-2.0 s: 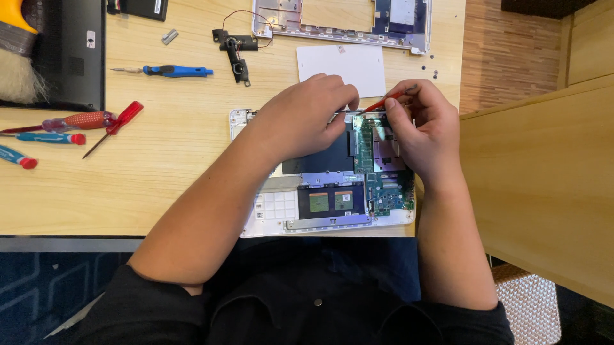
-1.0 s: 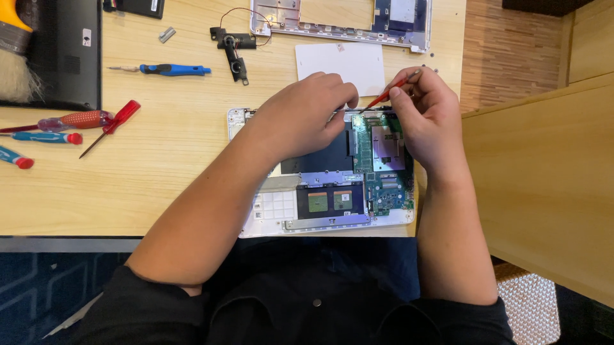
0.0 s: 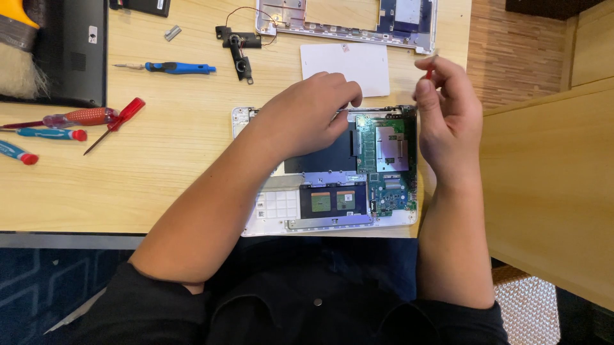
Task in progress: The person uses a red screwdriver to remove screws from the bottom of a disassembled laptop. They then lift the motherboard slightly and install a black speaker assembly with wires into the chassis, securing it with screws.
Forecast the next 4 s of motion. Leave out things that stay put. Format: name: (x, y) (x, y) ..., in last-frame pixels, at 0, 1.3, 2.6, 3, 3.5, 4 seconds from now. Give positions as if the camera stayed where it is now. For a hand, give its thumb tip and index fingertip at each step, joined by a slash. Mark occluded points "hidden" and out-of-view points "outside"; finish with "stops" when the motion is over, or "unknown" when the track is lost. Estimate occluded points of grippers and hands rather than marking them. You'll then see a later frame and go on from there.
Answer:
thin red screwdriver: (428, 75) (387, 98) (405, 103) stops
left hand: (342, 112)/(352, 108) (344, 109)/(351, 107) (355, 122)/(356, 111) (356, 124)/(359, 110) (357, 125)/(362, 111) (356, 125)/(364, 116)
right hand: (423, 82)/(419, 66) (398, 83)/(390, 96) (431, 84)/(415, 93) (422, 90)/(409, 97) stops

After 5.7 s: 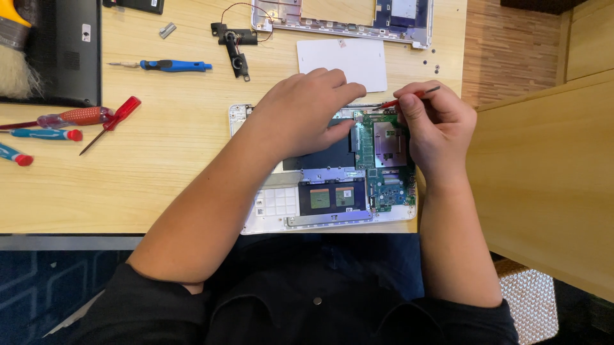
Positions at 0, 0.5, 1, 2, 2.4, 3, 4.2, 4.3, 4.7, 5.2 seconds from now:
thin red screwdriver: (399, 101) (389, 103) (401, 107) (385, 99) (382, 95) (430, 98) hidden hidden (454, 92) (434, 102)
left hand: (350, 121)/(355, 100) (349, 121)/(354, 100) (349, 121)/(377, 88) (375, 119)/(385, 73) (368, 105)/(368, 87) (378, 130)/(395, 58) (371, 104)/(389, 57) stops
right hand: (401, 91)/(399, 93) (384, 93)/(384, 99) (369, 94)/(399, 120) (382, 99)/(381, 100) (370, 99)/(379, 98) (439, 84)/(444, 81) (417, 108)/(409, 108) (415, 109)/(407, 108) (448, 92)/(435, 86) (427, 96)/(427, 94)

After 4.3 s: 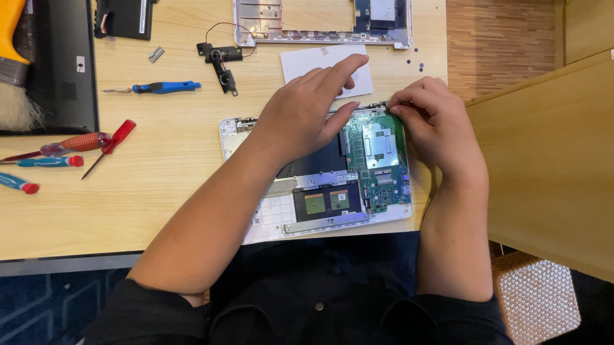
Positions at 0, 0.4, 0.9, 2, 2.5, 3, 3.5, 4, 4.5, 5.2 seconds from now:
thin red screwdriver: hidden (431, 88) (413, 99) (404, 104) (406, 97) (406, 100) (410, 95) (430, 121) (420, 147) (419, 149)
left hand: (351, 106)/(361, 61) (351, 107)/(360, 61) (351, 109)/(361, 65) (351, 109)/(361, 67) (352, 109)/(361, 67) (351, 108)/(360, 72) (350, 108)/(360, 77) (348, 105)/(361, 89) (359, 147)/(363, 103) (352, 166)/(364, 98)
right hand: (396, 108)/(389, 107) (425, 88)/(412, 84) (405, 94)/(405, 92) (389, 93)/(405, 95) (403, 87)/(412, 81) (398, 97)/(402, 93) (404, 93)/(405, 90) (436, 108)/(435, 102) (398, 142)/(415, 118) (400, 158)/(403, 127)

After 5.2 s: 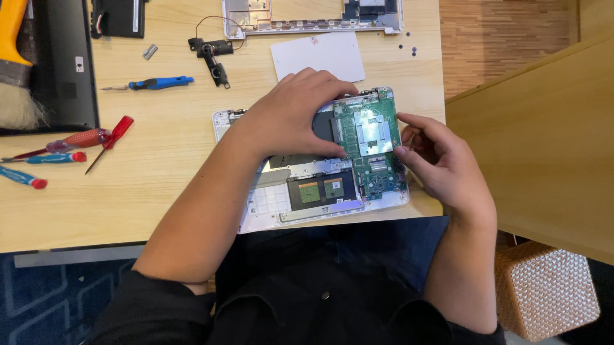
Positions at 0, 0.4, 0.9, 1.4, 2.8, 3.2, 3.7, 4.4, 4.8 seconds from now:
left hand: (345, 161)/(354, 92) (344, 166)/(365, 97) (346, 136)/(363, 77) (342, 135)/(359, 81) (350, 135)/(359, 86) (350, 135)/(358, 88) (349, 136)/(359, 89) (345, 151)/(360, 96) (342, 152)/(358, 99)
right hand: (395, 151)/(397, 119) (404, 157)/(408, 129) (391, 183)/(399, 168) (390, 180)/(405, 178) (376, 184)/(408, 129) (376, 185)/(407, 134) (376, 180)/(399, 137) (375, 174)/(394, 137) (376, 174)/(394, 136)

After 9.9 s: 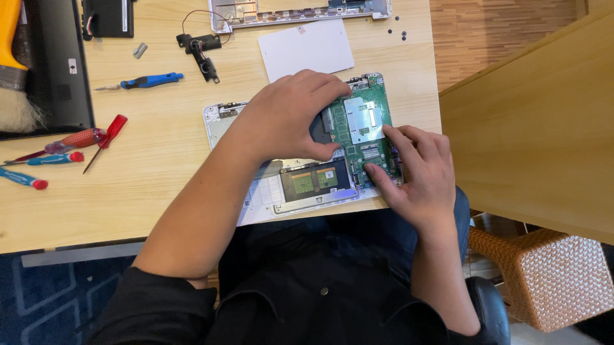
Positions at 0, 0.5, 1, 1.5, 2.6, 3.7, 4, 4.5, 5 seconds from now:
thin red screwdriver: hidden hidden hidden hidden hidden hidden hidden (430, 105) (411, 113)
left hand: (334, 149)/(347, 94) (334, 148)/(346, 93) (334, 151)/(347, 95) (333, 144)/(345, 93) (336, 146)/(355, 97) (335, 143)/(347, 88) (311, 66)/(314, 43) outside/(186, 25) outside/(146, 27)
right hand: (368, 164)/(385, 128) (368, 165)/(385, 128) (368, 164)/(384, 128) (368, 164)/(385, 128) (370, 163)/(379, 129) (359, 153)/(367, 136) (420, 69)/(427, 54) (405, 92)/(416, 69) (394, 100)/(396, 86)

